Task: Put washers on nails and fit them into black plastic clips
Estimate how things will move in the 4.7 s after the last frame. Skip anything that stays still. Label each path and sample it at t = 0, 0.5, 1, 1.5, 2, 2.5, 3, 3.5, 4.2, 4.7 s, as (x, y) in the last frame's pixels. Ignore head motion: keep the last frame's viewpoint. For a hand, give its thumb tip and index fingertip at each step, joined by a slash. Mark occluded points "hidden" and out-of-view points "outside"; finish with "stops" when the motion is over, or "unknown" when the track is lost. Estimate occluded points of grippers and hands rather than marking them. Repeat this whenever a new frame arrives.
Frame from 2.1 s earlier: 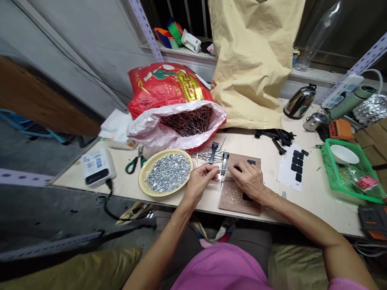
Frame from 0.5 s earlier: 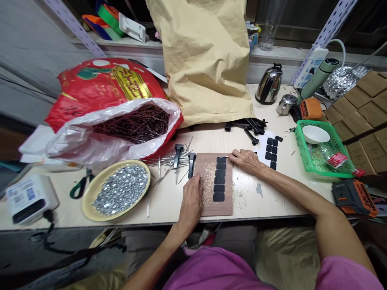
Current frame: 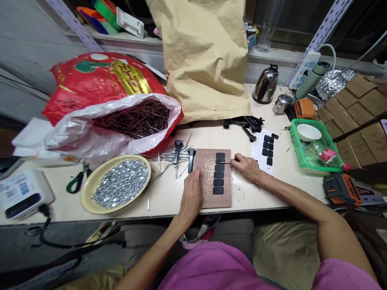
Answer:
black plastic clip with nail: (233, 163) (232, 187) hidden hidden hidden hidden hidden hidden hidden hidden
black plastic clip with nail: (191, 160) (191, 160) (191, 154) (180, 166) (193, 142) (153, 161) hidden hidden (183, 160) (187, 159)
left hand: (196, 184)/(200, 167) (196, 181)/(197, 167) (189, 158)/(188, 162) (176, 169)/(180, 179) (128, 171)/(133, 172) (119, 166)/(124, 168) (101, 167)/(113, 168) (104, 164)/(119, 166) (124, 164)/(132, 167) (134, 164)/(142, 164)
right hand: (236, 160)/(233, 161) (221, 190)/(222, 194) (194, 222)/(191, 236) (180, 189)/(171, 197) (183, 141)/(177, 139) (145, 168)/(137, 166) (137, 169)/(125, 168) (138, 168)/(131, 167) (152, 166)/(154, 167) (155, 163)/(161, 166)

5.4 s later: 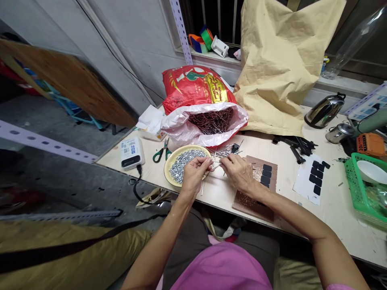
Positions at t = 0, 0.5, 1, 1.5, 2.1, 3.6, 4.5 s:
black plastic clip with nail: (248, 167) (249, 166) (248, 171) (241, 170) (281, 183) (282, 174) (267, 279)
left hand: (214, 159)/(210, 160) (216, 159)/(211, 160) (217, 159)/(213, 160) (221, 160)/(220, 162) (247, 178)/(247, 174) (248, 190)/(251, 178) (235, 169)/(234, 163)
right hand: (220, 163)/(221, 163) (223, 162)/(223, 165) (223, 163)/(223, 166) (233, 166)/(231, 168) (275, 178)/(271, 179) (272, 171)/(270, 174) (243, 249)/(247, 254)

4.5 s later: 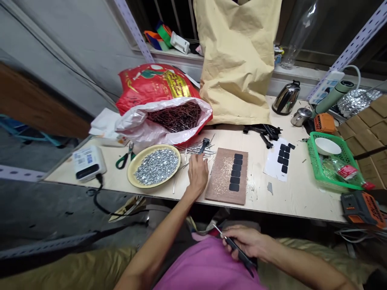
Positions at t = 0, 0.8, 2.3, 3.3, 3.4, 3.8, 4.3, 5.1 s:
black plastic clip with nail: (203, 147) (214, 172) (184, 160) (195, 163) (197, 164) (204, 166) (205, 166) (210, 175)
left hand: (205, 160)/(205, 155) (212, 176)/(212, 183) (154, 154)/(162, 156) (179, 159)/(180, 162) (181, 159)/(183, 163) (189, 161)/(188, 165) (195, 164)/(193, 165) (198, 173)/(200, 173)
right hand: (218, 232)/(222, 235) (211, 189)/(198, 187) (178, 159)/(175, 159) (190, 162)/(192, 166) (191, 162)/(194, 168) (198, 164)/(200, 168) (199, 164)/(202, 170) (206, 172)/(207, 177)

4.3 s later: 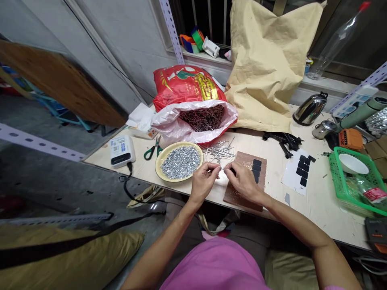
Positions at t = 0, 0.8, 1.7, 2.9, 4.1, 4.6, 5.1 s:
black plastic clip with nail: (233, 171) (237, 181) (249, 172) (221, 144) hidden hidden hidden
white power bank: (122, 151) (122, 151) (122, 151) (116, 140) hidden hidden outside
left hand: (222, 167)/(219, 168) (227, 177)/(224, 177) (193, 232)/(197, 222) (129, 147)/(97, 139) unknown
right hand: (224, 168)/(225, 174) (230, 177)/(229, 181) (243, 165)/(242, 165) (165, 150)/(162, 150) unknown

